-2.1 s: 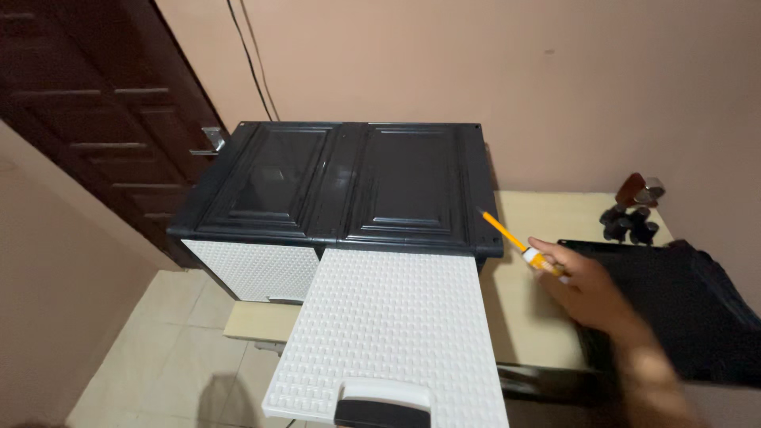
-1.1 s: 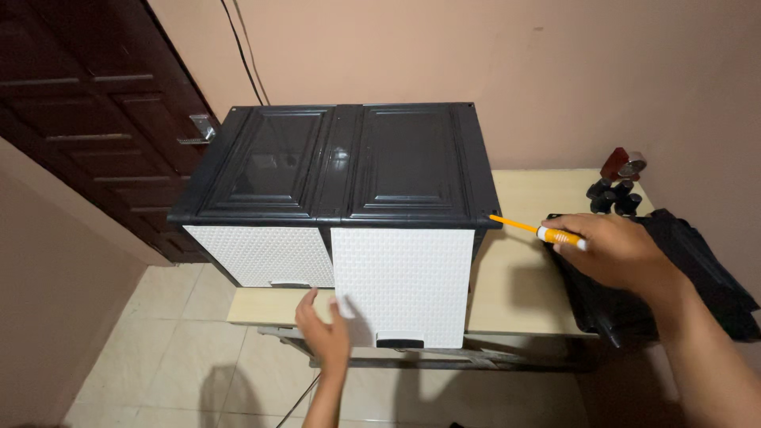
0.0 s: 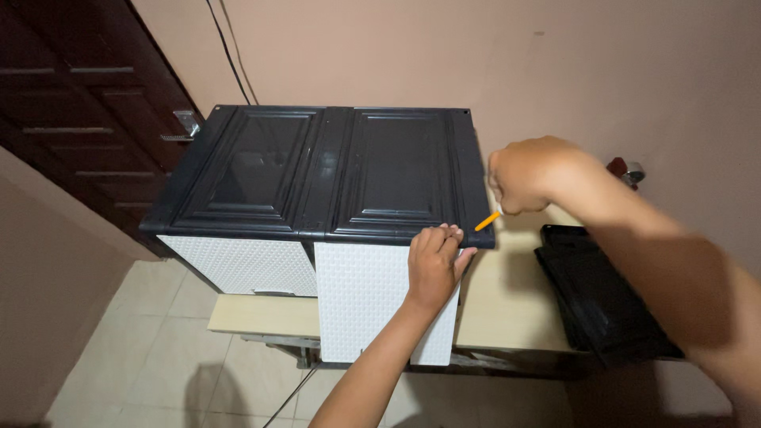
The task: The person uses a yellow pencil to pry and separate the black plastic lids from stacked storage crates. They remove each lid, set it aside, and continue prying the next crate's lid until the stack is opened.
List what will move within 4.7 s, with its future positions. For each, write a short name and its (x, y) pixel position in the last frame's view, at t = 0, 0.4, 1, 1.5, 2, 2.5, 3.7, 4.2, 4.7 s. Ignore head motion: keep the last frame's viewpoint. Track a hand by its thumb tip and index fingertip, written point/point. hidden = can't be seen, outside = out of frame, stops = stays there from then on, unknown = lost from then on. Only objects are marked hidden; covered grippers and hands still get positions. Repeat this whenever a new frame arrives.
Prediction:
yellow and white screwdriver: (493, 218) (505, 221) (505, 217) (493, 212) (481, 213) (508, 247) (487, 315) (488, 314) (486, 321)
white woven-pattern door panel with black handle: (383, 301) (383, 301) (383, 301) (383, 301) (383, 301) (383, 301) (394, 306) stops
left hand: (474, 254)/(461, 232) (475, 257)/(461, 241) (475, 254)/(460, 240) (476, 254)/(461, 240) (474, 254)/(458, 239) (473, 257)/(459, 240) (343, 325)/(336, 321) (340, 327)/(337, 321) (337, 330)/(339, 325)
right hand: (521, 204)/(515, 202) (537, 219)/(516, 216) (531, 223)/(521, 206) (517, 208)/(506, 204) (506, 209)/(498, 206) (522, 266)/(523, 243) (493, 327)/(483, 324) (495, 326)/(486, 324) (488, 334)/(483, 329)

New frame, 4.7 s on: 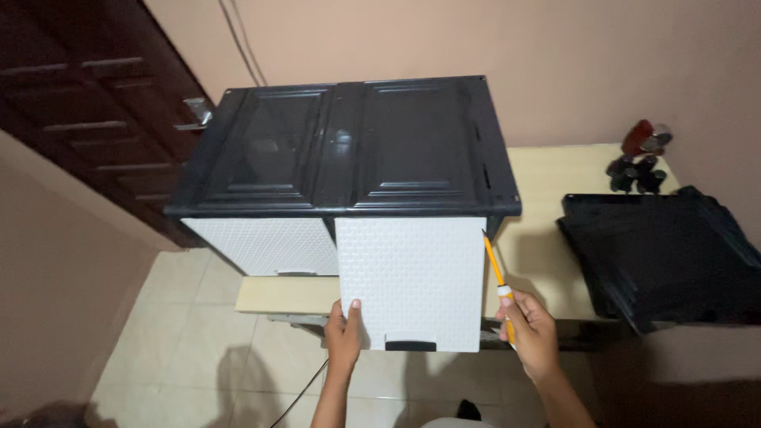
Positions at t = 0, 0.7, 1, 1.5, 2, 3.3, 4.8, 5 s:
yellow and white screwdriver: (503, 288) (377, 280) (344, 274) (327, 275) (325, 268) (506, 307) (740, 403) outside
white woven-pattern door panel with black handle: (411, 283) (420, 285) (418, 288) (414, 286) (416, 283) (418, 303) (643, 327) (692, 285)
left hand: (355, 303)/(356, 298) (350, 302)/(353, 300) (345, 302)/(351, 299) (346, 305)/(342, 298) (349, 308)/(339, 291) (341, 310)/(355, 324) (540, 335)/(542, 325) (517, 333)/(519, 326)
right hand: (506, 301)/(500, 296) (386, 297)/(380, 284) (350, 287)/(344, 275) (326, 291)/(328, 277) (317, 284)/(327, 267) (499, 325)/(503, 307) (704, 409)/(719, 392) (734, 357)/(756, 349)

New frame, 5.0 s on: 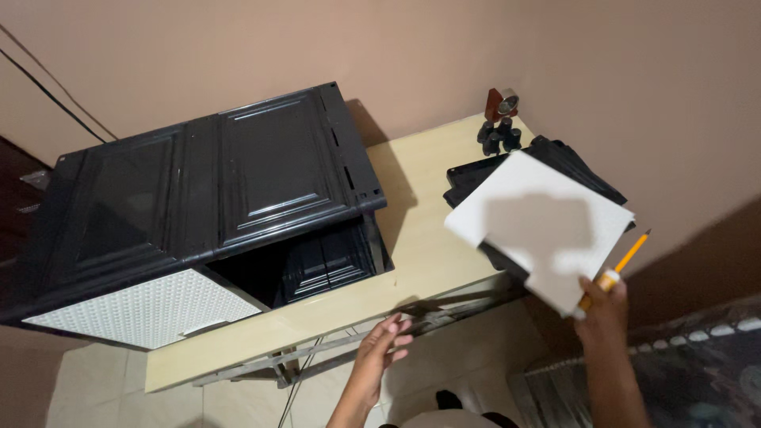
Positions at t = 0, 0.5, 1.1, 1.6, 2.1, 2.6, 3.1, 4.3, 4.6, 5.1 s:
yellow and white screwdriver: (614, 273) (602, 235) (589, 229) (577, 230) (577, 245) (511, 267) (429, 273) (386, 266) (393, 223) (362, 192)
white woven-pattern door panel with black handle: (541, 228) (561, 197) (558, 195) stops
left hand: (394, 324)/(402, 314) (370, 334)/(378, 327) (380, 345)/(384, 337) (382, 340)/(384, 334) (375, 333)/(382, 329) (363, 309)/(367, 301) (330, 278)/(329, 266) (362, 238)/(361, 226) (365, 226)/(362, 221) (366, 221)/(367, 220)
right hand: (582, 281)/(597, 268) (572, 232)/(603, 226) (567, 231)/(593, 226) (563, 239)/(583, 236) (562, 253)/(583, 247) (500, 274)/(512, 260) (418, 272)/(423, 250) (384, 288)/(390, 264) (409, 244)/(413, 220) (383, 194)/(373, 182)

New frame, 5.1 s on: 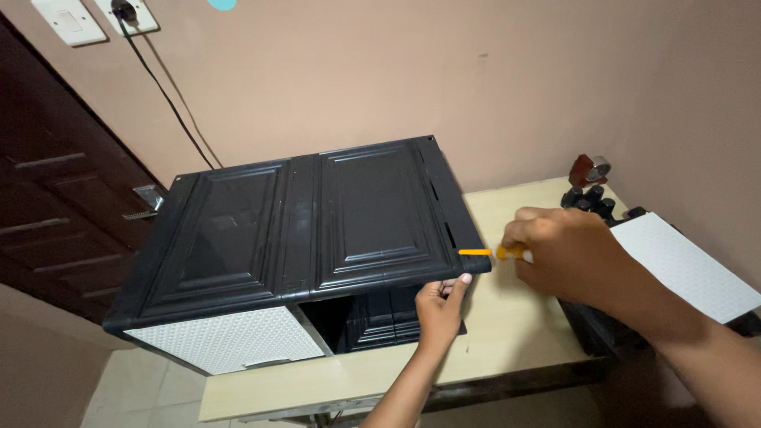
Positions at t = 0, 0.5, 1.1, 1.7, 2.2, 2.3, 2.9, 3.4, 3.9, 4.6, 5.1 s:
yellow and white screwdriver: (493, 252) (495, 239) (508, 251) (515, 197) (464, 138) (461, 135) (446, 119) (441, 120) (433, 116) (430, 119) (434, 125)
left hand: (468, 276)/(467, 274) (470, 275)/(469, 275) (469, 278)/(468, 275) (506, 327)/(479, 294) (490, 202)/(439, 161) (484, 200)/(437, 161) (456, 194)/(428, 165) stops
right hand: (518, 258)/(506, 244) (515, 245)/(515, 234) (530, 261)/(526, 246) (534, 205)/(540, 189) (476, 140)/(478, 130) (471, 134)/(472, 125) (456, 114)/(455, 106) (451, 114)/(451, 105) (443, 111)/(440, 102) (439, 114)/(440, 105) (446, 118)/(443, 112)

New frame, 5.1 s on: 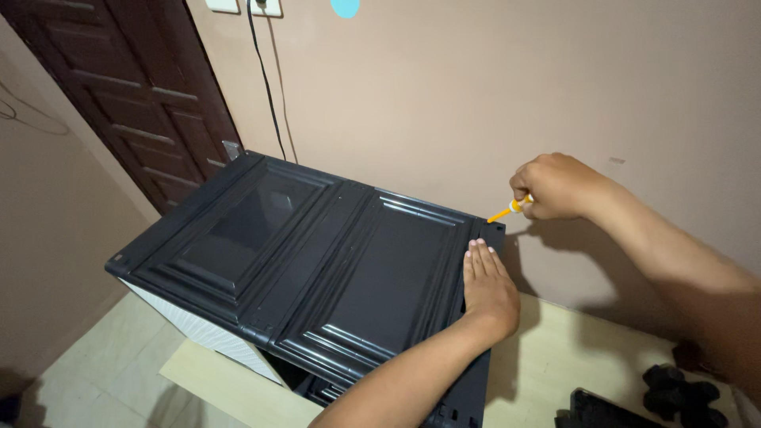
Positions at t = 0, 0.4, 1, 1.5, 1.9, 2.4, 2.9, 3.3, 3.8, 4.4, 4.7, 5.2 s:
yellow and white screwdriver: (510, 209) (514, 205) (510, 199) (494, 202) (496, 202) (514, 204) (523, 222) (544, 228) (505, 207) (498, 214) stops
right hand: (528, 208)/(527, 199) (529, 206)/(534, 196) (521, 197)/(529, 184) (506, 198)/(509, 183) (507, 197)/(510, 185) (525, 202)/(536, 194) (545, 231)/(544, 223) (569, 232)/(567, 233) (527, 206)/(522, 202) (519, 201)/(513, 197) (497, 195)/(493, 191) (511, 209)/(508, 201)

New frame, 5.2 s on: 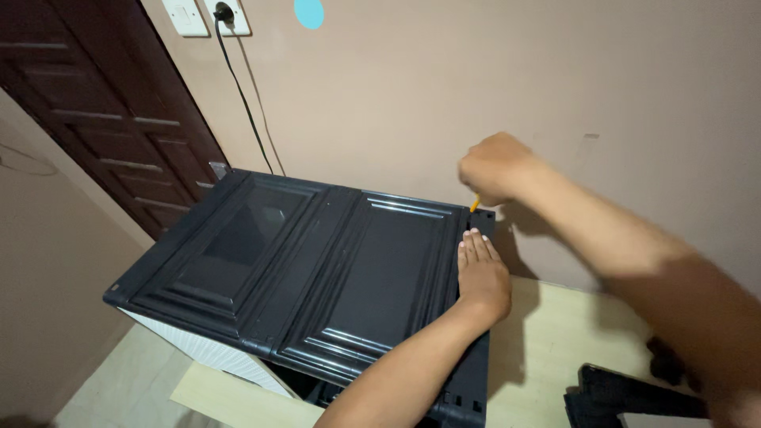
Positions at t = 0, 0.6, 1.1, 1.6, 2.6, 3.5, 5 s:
yellow and white screwdriver: (476, 203) (513, 211) (502, 221) (541, 223) (521, 402) (584, 406) (526, 390)
left hand: (494, 282)/(481, 235) (501, 282)/(485, 242) (498, 282)/(484, 250) (500, 287)/(485, 254) (505, 294)/(484, 229) (506, 292)/(485, 229) (511, 286)/(484, 242)
right hand: (488, 195)/(484, 187) (534, 215)/(532, 203) (520, 223)/(517, 216) (562, 239)/(563, 222) (548, 422)/(559, 413) outside/(629, 419) (495, 408)/(499, 402)

